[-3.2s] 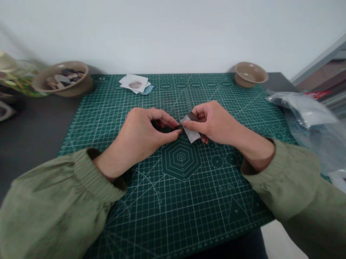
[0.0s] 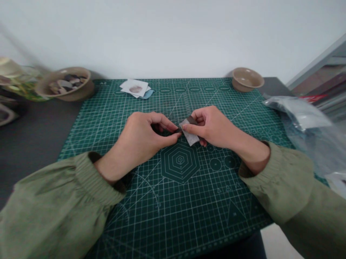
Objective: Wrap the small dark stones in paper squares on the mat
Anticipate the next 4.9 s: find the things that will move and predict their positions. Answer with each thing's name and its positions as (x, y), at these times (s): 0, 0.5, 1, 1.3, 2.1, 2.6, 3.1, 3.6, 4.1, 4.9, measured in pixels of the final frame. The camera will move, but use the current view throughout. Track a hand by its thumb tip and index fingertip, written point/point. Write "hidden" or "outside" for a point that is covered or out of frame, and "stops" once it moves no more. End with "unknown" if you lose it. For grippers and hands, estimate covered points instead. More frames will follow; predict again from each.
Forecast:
small dark stone: (177, 131) (176, 130) (176, 131) (176, 130) (177, 131) (176, 130) (176, 132) (169, 126) (175, 122) (174, 131)
folded gray sandpaper square: (190, 130) (188, 130) (188, 130) (187, 129) (190, 131) (189, 129) (191, 128) (196, 117) (197, 117) (188, 133)
left hand: (177, 135)/(175, 132) (177, 135)/(175, 132) (177, 135)/(175, 132) (177, 135)/(175, 132) (177, 135)/(175, 132) (178, 135)/(176, 132) (179, 135)/(176, 132) (162, 123)/(175, 125) (173, 124)/(180, 119) (176, 134)/(174, 131)
right hand: (182, 128)/(194, 133) (180, 130)/(191, 133) (180, 129)/(191, 133) (180, 129)/(191, 133) (181, 128)/(193, 133) (181, 127)/(192, 133) (184, 124)/(194, 129) (186, 112)/(197, 118) (188, 111)/(197, 118) (178, 130)/(193, 132)

